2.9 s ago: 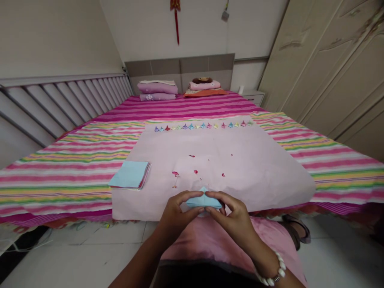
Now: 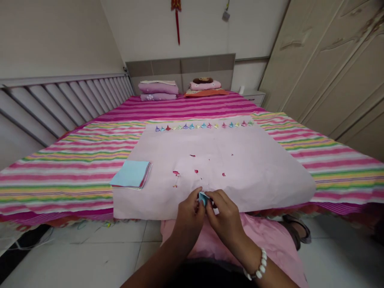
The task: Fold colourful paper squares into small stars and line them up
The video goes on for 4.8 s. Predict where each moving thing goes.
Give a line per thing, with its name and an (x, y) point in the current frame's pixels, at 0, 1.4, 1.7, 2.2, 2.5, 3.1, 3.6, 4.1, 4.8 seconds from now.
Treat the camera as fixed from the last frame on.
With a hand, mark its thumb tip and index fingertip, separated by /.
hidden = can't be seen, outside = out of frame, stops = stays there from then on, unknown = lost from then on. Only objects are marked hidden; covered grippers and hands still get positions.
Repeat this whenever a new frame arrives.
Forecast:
folded light blue paper: (203, 198) (206, 205) (206, 205) (202, 198) (201, 201) (202, 206) (202, 212) (209, 205) (207, 195)
left hand: (205, 201)/(205, 189) (205, 203)/(201, 186) (206, 202)/(205, 193) (202, 196)/(197, 193) (206, 201)/(202, 196) (200, 201)/(190, 212) (205, 201)/(197, 211) (209, 204)/(204, 214) (207, 198)/(206, 209)
right hand: (211, 201)/(202, 195) (211, 202)/(206, 198) (207, 203)/(209, 189) (206, 202)/(206, 200) (206, 201)/(206, 205) (206, 202)/(208, 209) (206, 204)/(210, 212) (213, 196)/(216, 203) (217, 199)/(219, 183)

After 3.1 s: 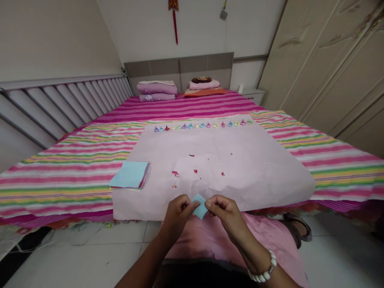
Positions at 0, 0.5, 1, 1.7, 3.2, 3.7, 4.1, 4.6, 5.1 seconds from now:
folded light blue paper: (200, 206) (201, 213) (208, 205) (205, 195) (202, 202) (203, 205) (203, 206) (201, 204) (201, 203)
left hand: (198, 201)/(189, 213) (204, 201)/(196, 211) (207, 204)/(203, 214) (206, 198)/(205, 209) (204, 207)/(194, 201) (206, 211)/(207, 206) (199, 208)/(205, 200) (205, 210)/(201, 207) (205, 210)/(199, 189)
right hand: (205, 202)/(207, 209) (204, 204)/(209, 212) (211, 196)/(215, 203) (215, 199)/(218, 183) (208, 204)/(212, 200) (208, 206)/(210, 205) (208, 205)/(208, 203) (208, 207)/(207, 205) (204, 207)/(207, 200)

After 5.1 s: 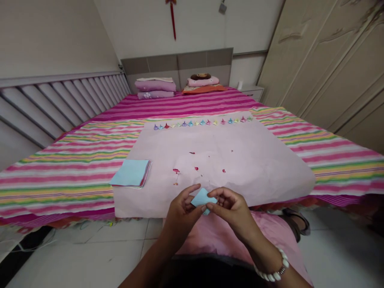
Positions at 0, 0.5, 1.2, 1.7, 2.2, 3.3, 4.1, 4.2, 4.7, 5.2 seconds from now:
folded light blue paper: (203, 199) (204, 200) (209, 194) (212, 196) (206, 198) (209, 203) (205, 205) (205, 205) (204, 196) (206, 197)
left hand: (208, 206)/(201, 186) (203, 198)/(199, 183) (208, 197)/(207, 205) (208, 198)/(215, 210) (206, 198)/(204, 198) (207, 204)/(201, 202) (208, 199)/(206, 204) (206, 198)/(205, 203) (209, 200)/(208, 203) (210, 202)/(206, 212)
right hand: (207, 204)/(209, 197) (210, 200)/(210, 181) (217, 200)/(209, 181) (214, 196)/(213, 199) (209, 198)/(209, 197) (216, 201)/(211, 193) (207, 201)/(210, 203) (206, 201)/(210, 202) (212, 194)/(212, 196) (210, 196)/(212, 202)

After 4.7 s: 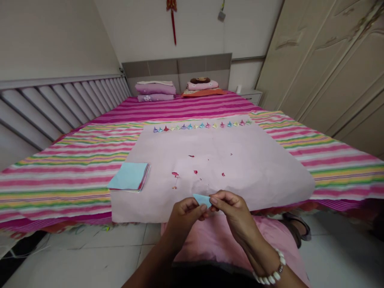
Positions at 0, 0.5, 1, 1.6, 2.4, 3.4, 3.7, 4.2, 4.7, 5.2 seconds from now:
left hand: (208, 205)/(207, 208) (209, 207)/(205, 217) (204, 203)/(206, 196) (206, 203)/(212, 198) (205, 205)/(206, 192) (204, 201)/(205, 209) (203, 200)/(204, 209) (201, 205)/(199, 194) (204, 204)/(198, 198) (204, 206)/(199, 204)
right hand: (211, 198)/(212, 201) (209, 201)/(211, 207) (208, 201)/(207, 203) (208, 203)/(201, 196) (211, 199)/(206, 197) (206, 200)/(207, 185) (207, 197)/(210, 202) (208, 196)/(210, 201) (206, 205)/(209, 197) (204, 208)/(207, 202)

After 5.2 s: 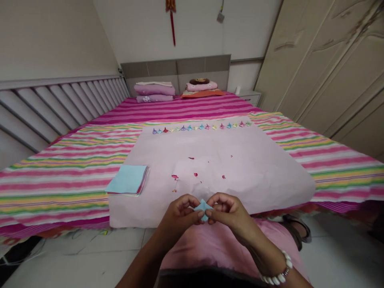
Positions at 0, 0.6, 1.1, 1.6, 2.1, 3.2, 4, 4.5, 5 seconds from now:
folded light blue paper: (203, 210) (202, 206) (203, 205) (203, 204) (202, 205) (201, 205) (205, 204) (205, 199) (204, 203)
left hand: (205, 212)/(200, 209) (203, 205)/(202, 207) (201, 206)/(201, 206) (204, 208)/(200, 206) (203, 207)/(197, 192) (203, 203)/(203, 211) (203, 201)/(205, 198) stops
right hand: (205, 213)/(208, 207) (202, 206)/(205, 205) (205, 208)/(207, 206) (206, 208)/(204, 204) (204, 205)/(206, 192) (215, 208)/(207, 188) (205, 207)/(208, 208) (208, 203)/(208, 199) (208, 203)/(206, 197)

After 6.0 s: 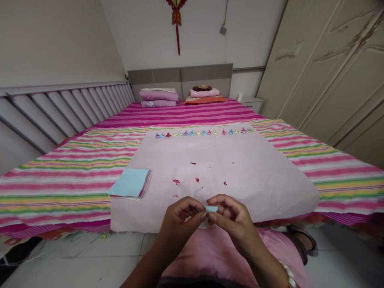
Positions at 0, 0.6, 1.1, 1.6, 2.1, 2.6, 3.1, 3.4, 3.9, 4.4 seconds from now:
folded light blue paper: (209, 210) (208, 209) (205, 214) (206, 206) (204, 195) (201, 182) (197, 175) stops
left hand: (207, 213)/(204, 213) (206, 211)/(210, 212) (205, 210)/(205, 216) (205, 201)/(204, 209) (204, 187)/(200, 199) (197, 184)/(200, 183) (195, 174)/(198, 175) (195, 176)/(197, 177) (194, 176)/(197, 177) (191, 177)/(192, 177)
right hand: (210, 215)/(209, 203) (210, 214)/(211, 210) (207, 210)/(210, 214) (208, 199)/(210, 208) (205, 188)/(211, 196) (204, 176)/(206, 184) (200, 172)/(200, 173) (197, 174)/(196, 175) (200, 176)/(200, 177) (204, 176)/(201, 177)

